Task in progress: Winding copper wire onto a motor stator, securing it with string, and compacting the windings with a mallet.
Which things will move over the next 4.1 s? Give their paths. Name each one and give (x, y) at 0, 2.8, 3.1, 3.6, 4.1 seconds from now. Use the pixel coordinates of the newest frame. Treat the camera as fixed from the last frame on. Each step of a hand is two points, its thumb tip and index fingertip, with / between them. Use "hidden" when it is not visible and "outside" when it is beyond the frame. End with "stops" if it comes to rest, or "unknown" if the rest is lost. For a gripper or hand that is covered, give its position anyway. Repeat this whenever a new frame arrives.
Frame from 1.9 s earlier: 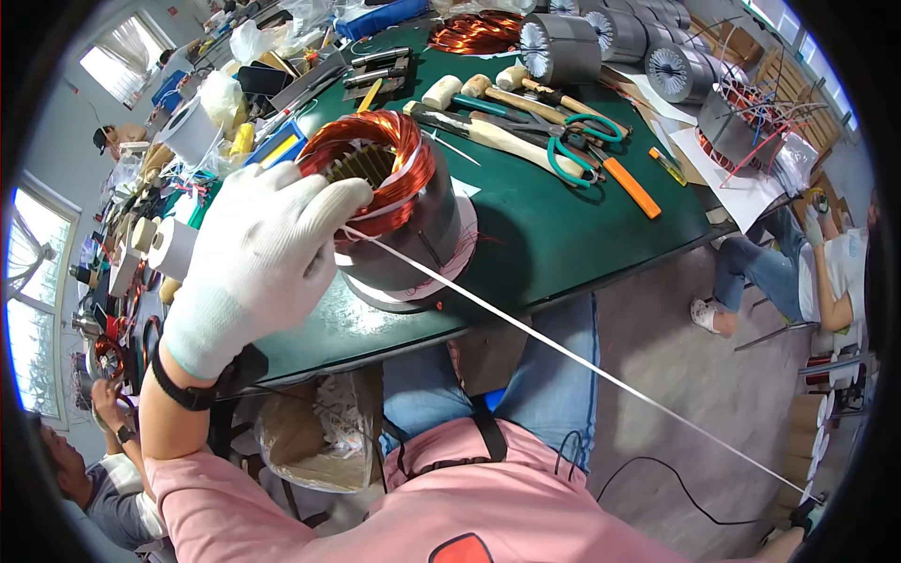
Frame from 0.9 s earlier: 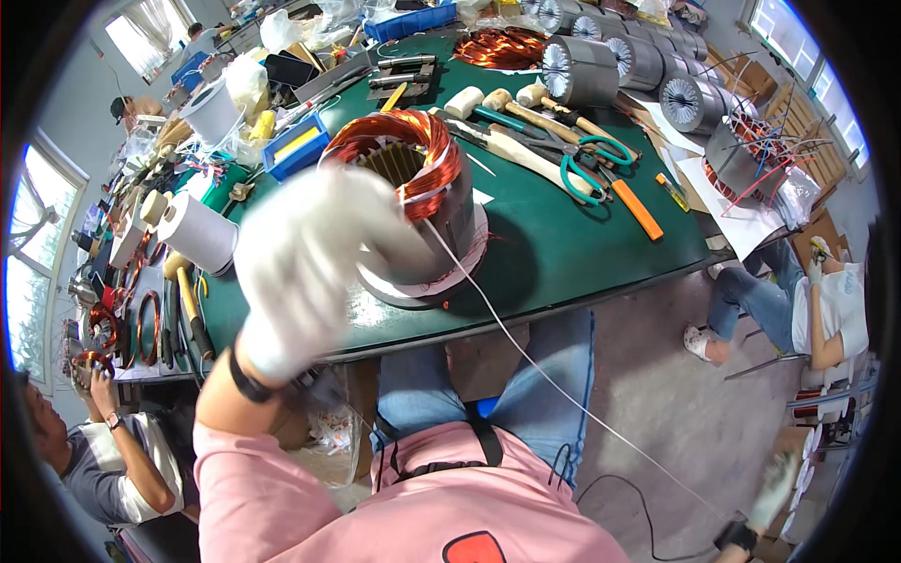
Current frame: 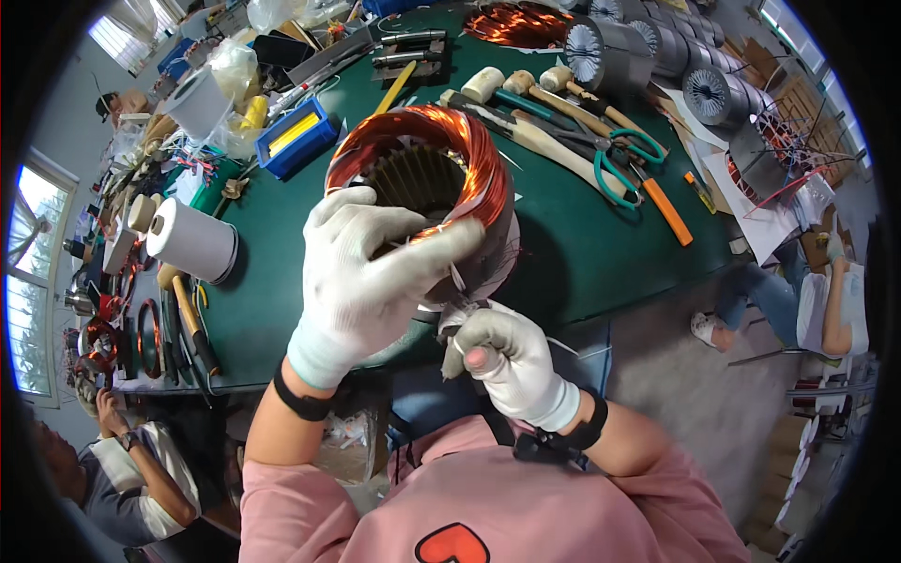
motor stator with copper windings: (422, 197) (477, 235) (448, 208) (440, 216) (451, 227)
white binding string: (462, 289) (556, 309) (529, 299) (440, 291) (529, 326)
thin metal lacing needle: (558, 343) hidden hidden (423, 397) hidden
left hand: (435, 273)/(464, 228) (483, 389)/(517, 369) (447, 274)/(463, 211) (445, 297)/(443, 200) (409, 243)/(381, 198)
right hand: (461, 362)/(448, 364) (715, 383)/(713, 363) (614, 372)/(552, 350) (427, 385)/(438, 374) (774, 488)/(777, 475)

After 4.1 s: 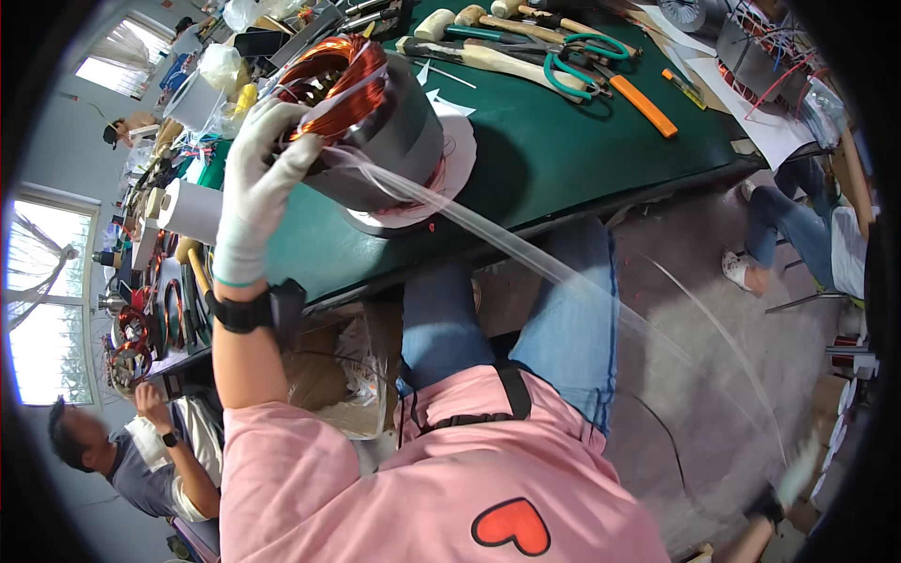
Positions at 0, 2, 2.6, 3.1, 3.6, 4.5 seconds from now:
motor stator with copper windings: (359, 124) (351, 119) (349, 115) (349, 121) (353, 123) (314, 117)
white binding string: (542, 262) (396, 179) (363, 153) (445, 187) (504, 278) (363, 125)
thin metal lacing needle: hidden hidden (460, 84) (482, 261) (413, 192) (225, 30)
left hand: (320, 143)/(311, 122) (438, 285)/(464, 244) (354, 172)/(374, 134) (355, 145)/(332, 124) (318, 168)/(307, 132) (187, 55)/(207, 30)
right hand: (815, 444)/(818, 428) (485, 199)/(473, 184) (428, 149)/(396, 207) (581, 224)/(560, 197) (806, 371)/(807, 352) (397, 170)/(365, 134)

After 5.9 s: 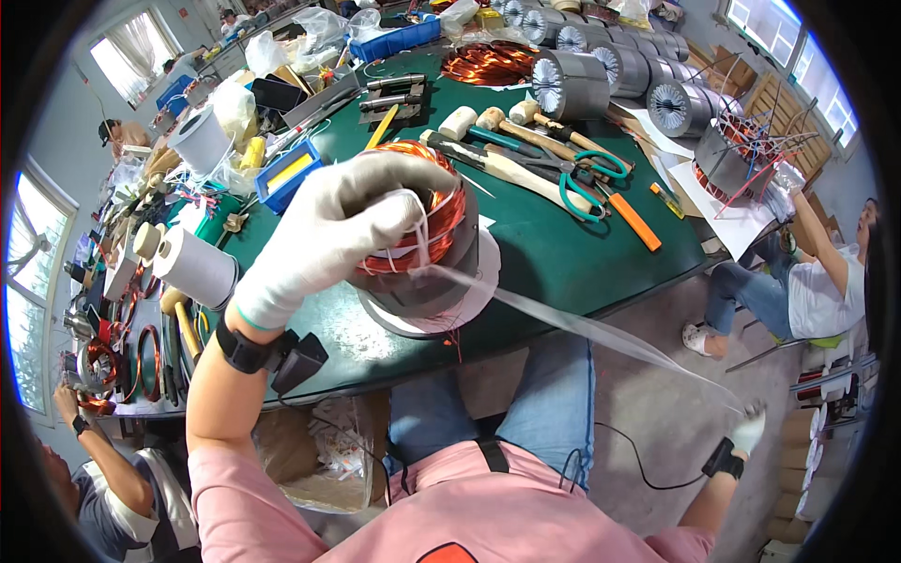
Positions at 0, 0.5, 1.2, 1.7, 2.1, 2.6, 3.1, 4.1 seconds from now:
motor stator with copper windings: (411, 228) (388, 222) (374, 223) (382, 231) (388, 230) (391, 220) (410, 214) (410, 214)
white binding string: (563, 320) (548, 362) (401, 294) (531, 374) (493, 382) (422, 297) (452, 305) (486, 298)
thin metal lacing needle: hidden hidden hidden hidden hidden hidden (409, 290) (635, 337)
left hand: (386, 199)/(414, 188) (391, 265)/(422, 255) (388, 277)/(396, 247) (381, 266)/(354, 236) (381, 291)/(353, 233) (360, 219)/(371, 207) (352, 249)/(374, 222) (459, 409)/(486, 392)
right hand: (768, 418)/(773, 408) (728, 371)/(726, 356) (423, 332)/(408, 356) (810, 396)/(797, 374) (756, 390)/(752, 372) (411, 293)/(393, 306) (418, 369)/(404, 308) (645, 336)/(623, 332)

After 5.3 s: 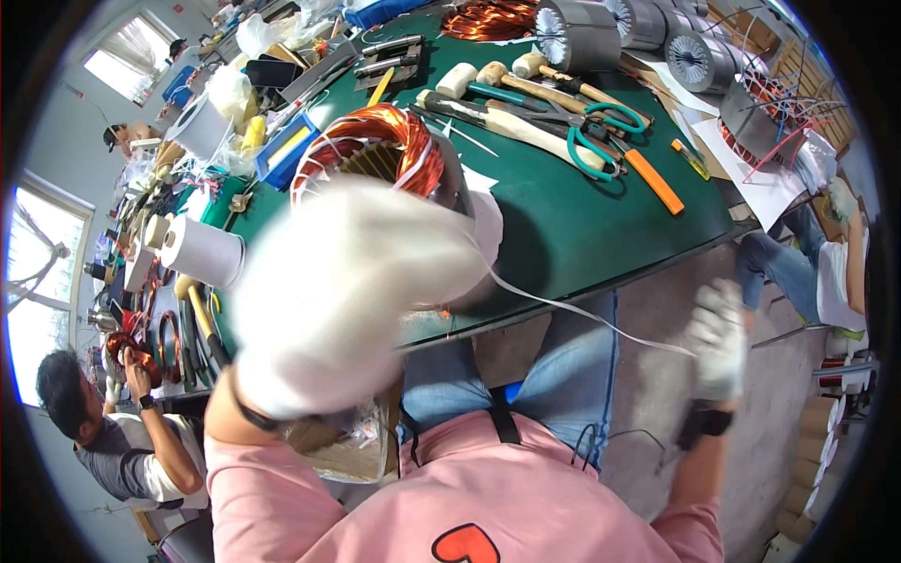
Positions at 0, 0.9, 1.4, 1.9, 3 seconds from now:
motor stator with copper windings: (384, 176) (366, 198) (377, 199) (388, 203) (375, 200)
white binding string: (570, 307) (394, 275) (537, 333) (454, 295) (569, 274)
left hand: (432, 294)/(461, 255) (377, 272)/(353, 215) (362, 235)/(340, 209) (339, 220)/(349, 196) (374, 240)/(400, 219)
right hand: (732, 295)/(722, 279) (404, 347)/(411, 350) (782, 387)/(781, 368) (589, 383)/(569, 353) (777, 342)/(771, 325)

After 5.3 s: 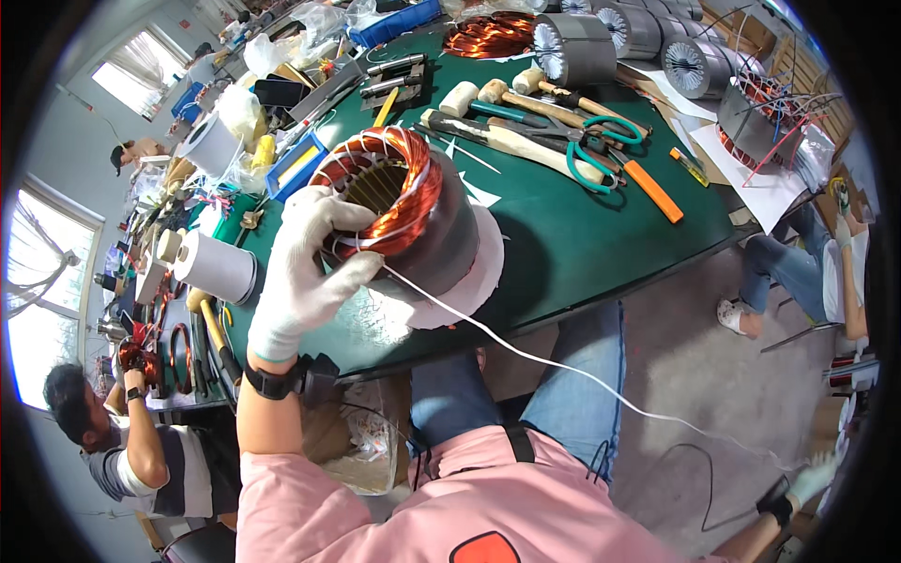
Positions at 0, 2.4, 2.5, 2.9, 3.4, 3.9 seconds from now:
motor stator with copper windings: (394, 208) (362, 231) (362, 231) (388, 205) (395, 206) (398, 210)
white binding string: (563, 367) (480, 292) (483, 301) (423, 261) (548, 273) (548, 318)
left hand: (382, 268)/(355, 224) (308, 154)/(328, 146) (363, 241)/(385, 216) (398, 276)/(401, 240) (407, 249)/(383, 217) (369, 266)/(353, 226)
right hand: (832, 456)/(840, 445) (749, 370)/(747, 360) (723, 330)/(714, 324) (426, 308)/(437, 304) (402, 322)/(407, 314) (825, 422)/(835, 405)

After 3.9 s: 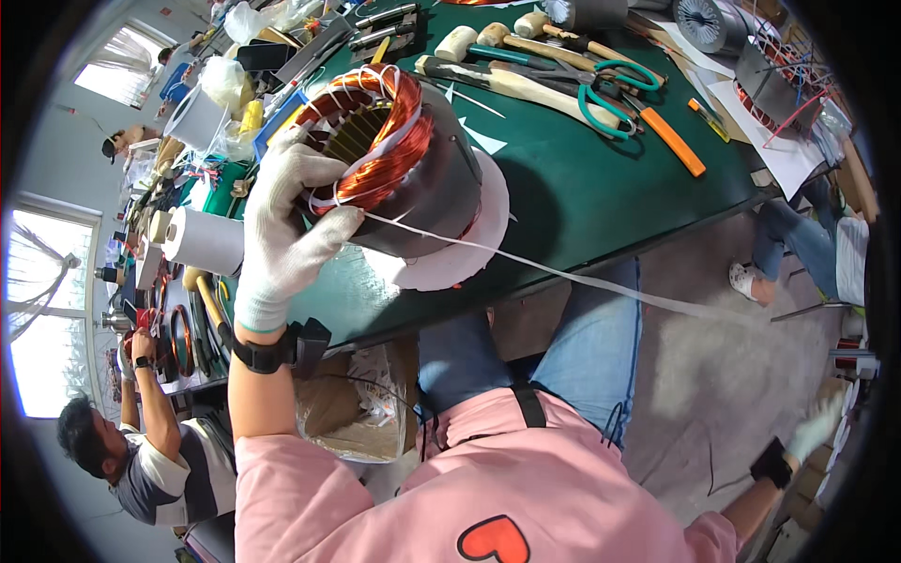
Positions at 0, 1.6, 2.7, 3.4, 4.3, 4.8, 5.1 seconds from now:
motor stator with copper windings: (390, 159) (378, 158) (382, 163) (384, 159) (377, 151) (374, 151) (366, 152)
white binding string: (563, 274) (423, 237) (564, 254) (433, 220) (596, 250) (413, 216) (381, 215)
thin metal lacing needle: hidden hidden hidden (441, 208) hidden hidden (469, 145)
left hand: (358, 222)/(341, 180) (458, 343)/(480, 317) (366, 201)/(337, 180) (328, 148)/(351, 146) (382, 211)/(399, 182) (380, 208)/(347, 147) (383, 213)/(396, 164)
right hand: (839, 414)/(848, 396) (645, 252)/(621, 232) (819, 374)/(826, 350) (471, 263)/(449, 271) (843, 306)/(844, 296) (467, 266)/(458, 278) (459, 203)/(422, 240)

